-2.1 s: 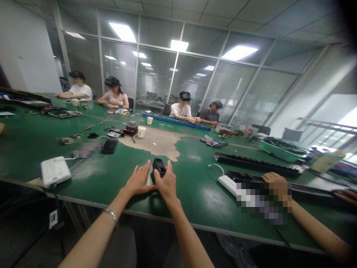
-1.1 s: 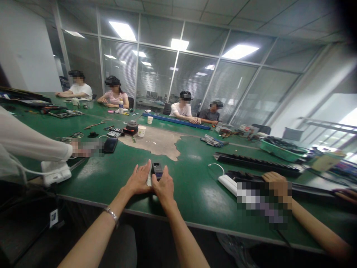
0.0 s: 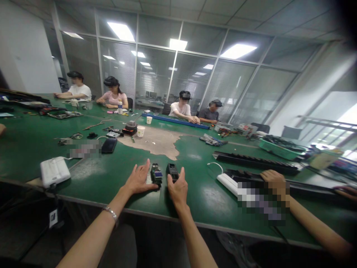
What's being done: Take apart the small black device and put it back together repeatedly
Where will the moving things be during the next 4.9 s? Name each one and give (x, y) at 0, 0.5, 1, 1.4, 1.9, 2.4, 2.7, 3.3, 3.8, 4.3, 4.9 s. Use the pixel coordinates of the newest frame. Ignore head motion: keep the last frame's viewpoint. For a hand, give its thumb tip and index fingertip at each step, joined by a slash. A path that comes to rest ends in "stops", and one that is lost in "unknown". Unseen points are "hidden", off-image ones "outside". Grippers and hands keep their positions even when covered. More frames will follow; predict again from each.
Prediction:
small black device cover: (172, 173) (171, 173) (167, 163) (156, 167) (155, 171) (155, 171) (155, 171) (172, 169) (171, 173) (171, 173) (163, 163)
right hand: (171, 175)/(184, 168) (168, 176)/(182, 168) (166, 167)/(178, 158) (155, 169)/(167, 158) (155, 174)/(166, 162) (153, 175)/(164, 165) (153, 174)/(164, 164) (170, 171)/(181, 163) (169, 175)/(181, 167) (168, 176)/(179, 167) (162, 164)/(172, 157)

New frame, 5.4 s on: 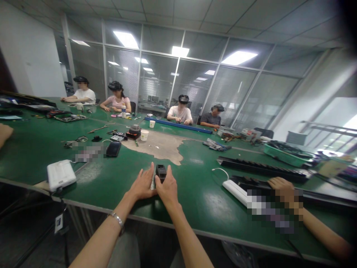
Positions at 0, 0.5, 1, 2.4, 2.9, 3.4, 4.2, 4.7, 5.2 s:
small black device cover: (161, 173) (161, 175) (161, 175) (175, 178) (174, 172) (163, 172) (162, 175) (162, 173) (177, 176)
right hand: (159, 176)/(170, 165) (158, 179)/(170, 169) (159, 179)/(171, 169) (173, 182)/(184, 173) (173, 174)/(184, 166) (161, 175)/(174, 165) (160, 178)/(170, 169) (161, 176)/(173, 166) (176, 179)/(188, 170)

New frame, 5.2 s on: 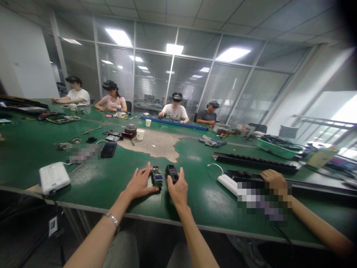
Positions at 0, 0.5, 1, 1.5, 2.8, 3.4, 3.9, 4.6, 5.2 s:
small black device cover: (172, 173) (170, 176) (170, 176) (162, 165) (156, 174) (167, 166) (169, 175) (170, 175) (160, 166)
right hand: (170, 176)/(182, 167) (168, 179)/(180, 170) (168, 179)/(179, 170) (161, 167)/(171, 157) (154, 178)/(165, 167) (166, 169)/(177, 161) (169, 177)/(180, 170) (168, 180)/(180, 172) (160, 167)/(171, 160)

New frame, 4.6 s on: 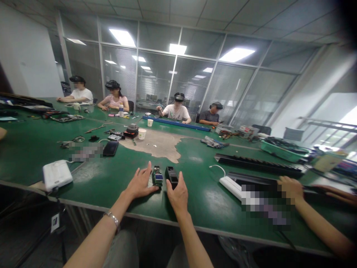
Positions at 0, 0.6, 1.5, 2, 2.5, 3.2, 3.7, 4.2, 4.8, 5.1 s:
small black device cover: (172, 176) (162, 166) (157, 173) (157, 174) (168, 165) (171, 176) (171, 176) (162, 166) (157, 173) (157, 173)
right hand: (169, 180)/(181, 172) (162, 168)/(172, 160) (155, 176)/(168, 166) (155, 177)/(167, 168) (166, 168)/(178, 160) (167, 178)/(180, 170) (169, 180)/(180, 172) (161, 168)/(171, 159) (155, 178)/(168, 168) (154, 177)/(167, 167)

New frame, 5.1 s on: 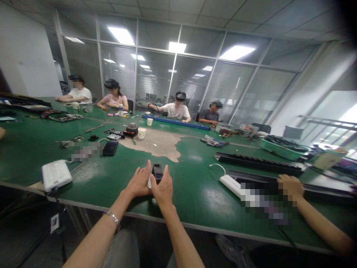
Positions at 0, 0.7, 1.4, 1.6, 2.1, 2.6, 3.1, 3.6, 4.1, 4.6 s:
small black device cover: (157, 172) (157, 172) (171, 174) (171, 175) (171, 175) (171, 168) (158, 169) (157, 173) (156, 172) (165, 163)
left hand: (152, 188)/(151, 162) (154, 188)/(151, 162) (159, 190)/(150, 161) (159, 190)/(151, 162) (159, 191)/(151, 161) (159, 190)/(151, 161) (157, 187)/(151, 162) (153, 187)/(151, 162) (154, 188)/(150, 161) (158, 191)/(150, 161)
right hand: (154, 176)/(168, 167) (155, 176)/(166, 167) (171, 177)/(183, 169) (169, 179)/(181, 170) (169, 179)/(181, 171) (170, 172)/(181, 164) (157, 170)/(167, 162) (155, 178)/(166, 168) (154, 177)/(166, 167) (165, 167)/(177, 159)

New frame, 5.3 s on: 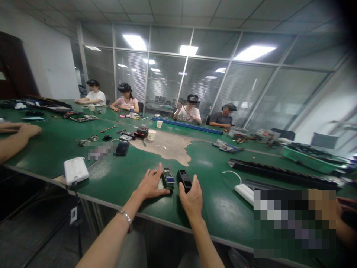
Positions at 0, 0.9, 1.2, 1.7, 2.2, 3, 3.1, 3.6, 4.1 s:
small black device cover: (184, 179) (179, 168) (169, 171) (168, 176) (168, 176) (185, 175) (186, 177) (186, 179) (185, 179)
right hand: (182, 183)/(196, 176) (180, 172)/(190, 165) (169, 172)/(179, 164) (168, 182)/(178, 171) (168, 180)/(177, 172) (185, 177)/(197, 171) (186, 180)/(198, 173) (184, 184)/(197, 176) (183, 184)/(194, 177)

